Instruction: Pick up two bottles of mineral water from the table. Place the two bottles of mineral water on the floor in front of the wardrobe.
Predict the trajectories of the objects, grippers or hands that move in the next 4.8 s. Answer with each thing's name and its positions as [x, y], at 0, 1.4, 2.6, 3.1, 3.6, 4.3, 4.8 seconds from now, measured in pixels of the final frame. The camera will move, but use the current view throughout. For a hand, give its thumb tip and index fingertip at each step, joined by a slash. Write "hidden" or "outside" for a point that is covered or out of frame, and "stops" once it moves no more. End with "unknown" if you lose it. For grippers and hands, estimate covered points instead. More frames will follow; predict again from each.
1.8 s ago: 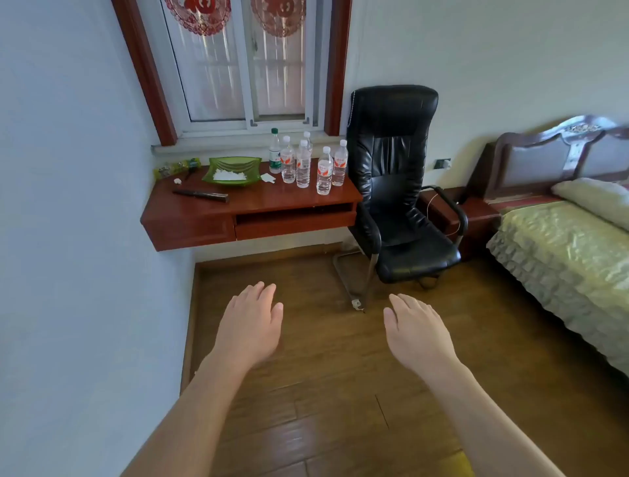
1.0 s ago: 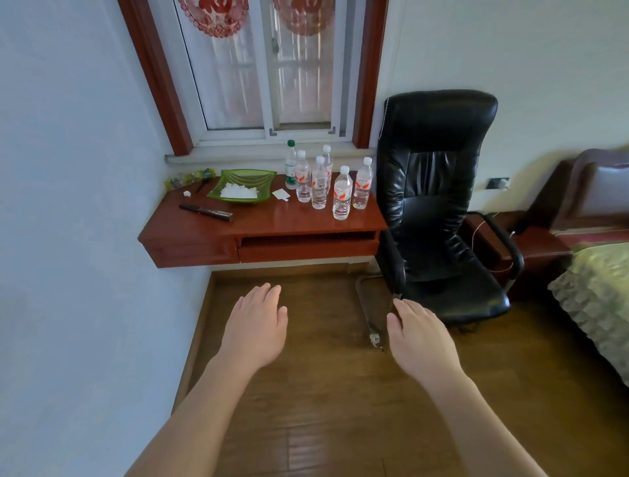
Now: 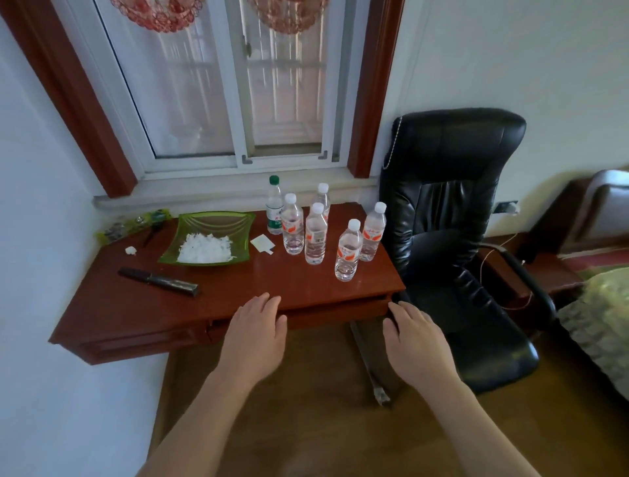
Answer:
clear water bottle with white cap and red label: [348, 253] [351, 250] [345, 245] [354, 264] [445, 321] outside outside
clear water bottle with white cap and red label: [372, 234] [372, 231] [390, 233] [409, 280] [511, 384] outside outside
left hand: [285, 311]/[278, 289] [362, 228]/[354, 219] [351, 225]/[353, 211] [363, 243]/[372, 231] [469, 308]/[480, 292] outside outside
right hand: [385, 315]/[391, 297] [374, 211]/[374, 200] [394, 207]/[395, 195] [417, 251]/[427, 231] [533, 358]/[547, 335] outside unknown

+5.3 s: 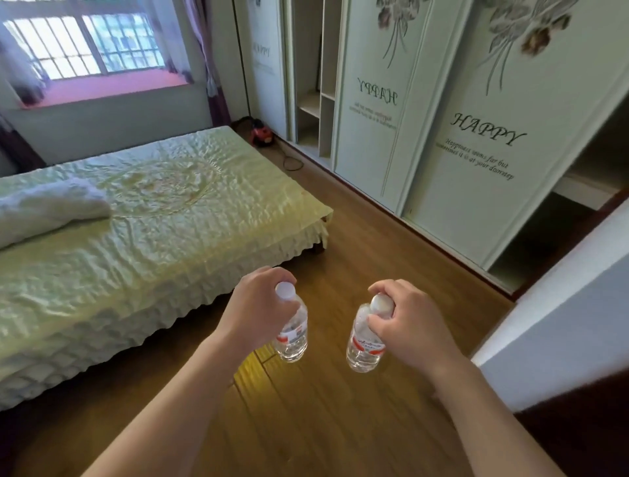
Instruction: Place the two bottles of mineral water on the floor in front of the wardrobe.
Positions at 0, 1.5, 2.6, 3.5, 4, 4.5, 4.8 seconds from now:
clear water bottle with white cap and red label: [291, 326] [424, 179] [487, 207] [473, 277] stops
clear water bottle with white cap and red label: [369, 335] [459, 194] [509, 219] [484, 285] [483, 291] stops
left hand: [294, 300]/[297, 280] [432, 155]/[438, 149] [498, 188]/[503, 186] [478, 265]/[482, 264] [478, 272]/[481, 271] [478, 270]/[483, 268] [484, 259]/[490, 255]
right hand: [375, 315]/[368, 292] [465, 170]/[471, 160] [516, 200]/[522, 196] [487, 275]/[491, 271] [487, 280]/[490, 277] [489, 278]/[495, 275] [496, 266]/[504, 266]

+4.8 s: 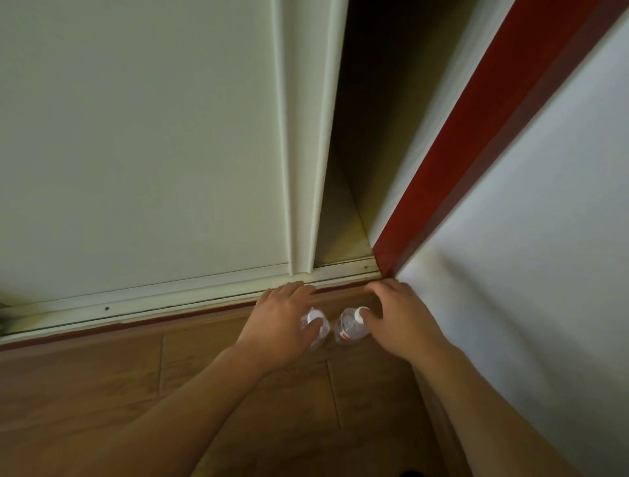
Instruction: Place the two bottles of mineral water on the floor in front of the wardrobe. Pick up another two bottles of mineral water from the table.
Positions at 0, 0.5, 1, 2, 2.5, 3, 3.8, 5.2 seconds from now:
left hand: [319, 316]/[314, 282] [176, 165]/[190, 116] unknown
right hand: [358, 306]/[364, 280] [495, 217]/[481, 182] unknown

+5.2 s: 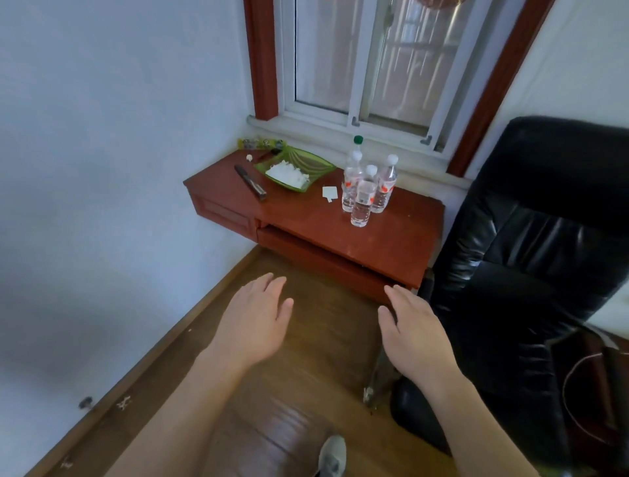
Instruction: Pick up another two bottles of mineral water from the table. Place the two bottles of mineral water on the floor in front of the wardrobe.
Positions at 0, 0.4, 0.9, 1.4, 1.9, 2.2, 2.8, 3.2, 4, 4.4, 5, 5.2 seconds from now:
clear water bottle with white cap and red label: [352, 183] [352, 183] [352, 183] [352, 183] [355, 187] [353, 187] [345, 180] [353, 189] [460, 326] outside hidden hidden
clear water bottle with white cap and red label: [365, 198] [365, 198] [365, 198] [365, 198] [363, 197] [363, 197] [370, 190] [385, 204] [503, 408] outside hidden hidden
left hand: [291, 295]/[285, 270] [331, 214]/[325, 199] [341, 167]/[339, 154] [355, 157]/[357, 148] [358, 164]/[364, 160] [357, 163]/[360, 160] [349, 158]/[354, 150] [360, 163]/[368, 155] [497, 305]/[515, 298] outside unknown
right hand: [382, 304]/[388, 282] [396, 224]/[399, 215] [384, 176]/[393, 170] [373, 162]/[382, 155] [366, 172]/[368, 171] [366, 172]/[368, 171] [371, 165]/[375, 158] [388, 173]/[394, 167] [532, 373]/[558, 364] outside unknown

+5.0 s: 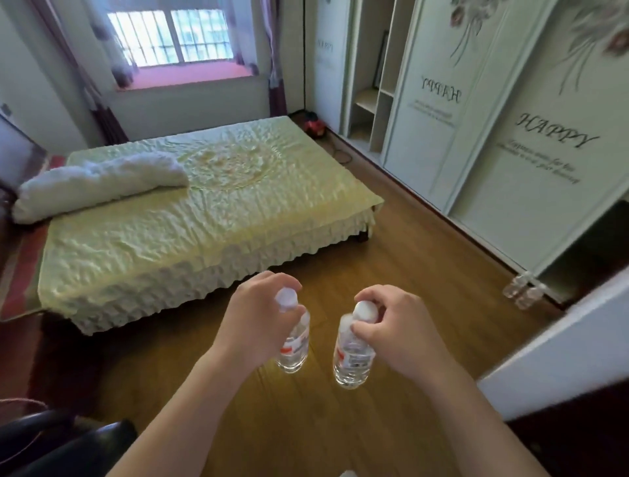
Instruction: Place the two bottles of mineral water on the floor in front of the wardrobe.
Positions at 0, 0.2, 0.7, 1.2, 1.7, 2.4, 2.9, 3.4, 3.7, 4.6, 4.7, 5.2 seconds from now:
clear water bottle with white cap and red label: [293, 334] [346, 280] [417, 211] [459, 170] [504, 146] [531, 140] [546, 163] [519, 216] [506, 241] [500, 257] stops
clear water bottle with white cap and red label: [355, 348] [394, 298] [452, 221] [491, 179] [533, 154] [549, 150] [565, 168] [533, 222] [515, 245] [506, 262] stops
left hand: [303, 305]/[303, 285] [356, 258]/[357, 243] [429, 191]/[431, 182] [469, 158]/[476, 150] [513, 137]/[519, 131] [537, 133]/[544, 131] [550, 158]/[556, 155] [521, 214]/[526, 211] [507, 239]/[512, 237] [502, 255]/[506, 254] stops
right hand: [356, 325]/[353, 304] [394, 285]/[390, 269] [455, 208]/[457, 198] [496, 169]/[502, 164] [533, 151]/[541, 143] [552, 151]/[561, 145] [563, 168]/[571, 165] [532, 222]/[539, 219] [515, 246]/[519, 243] [507, 262]/[510, 260] stops

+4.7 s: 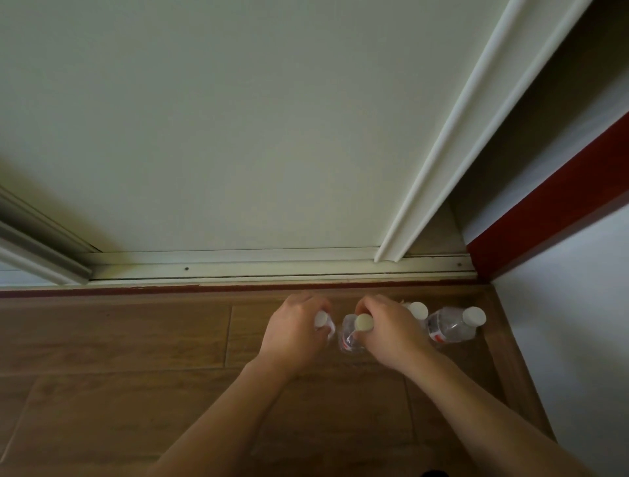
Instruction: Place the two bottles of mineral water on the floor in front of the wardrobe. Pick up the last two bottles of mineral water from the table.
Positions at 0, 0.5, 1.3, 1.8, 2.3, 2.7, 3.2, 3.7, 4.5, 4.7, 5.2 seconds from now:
clear water bottle with white cap and red label: [324, 326] [320, 327] [311, 333] [311, 333] [311, 333] [311, 333] [311, 333] [311, 333] hidden hidden hidden
left hand: [327, 325]/[331, 307] [320, 327]/[324, 306] [321, 291]/[317, 269] unknown
right hand: [354, 331]/[354, 314] [354, 327]/[355, 301] [409, 282]/[408, 250] unknown

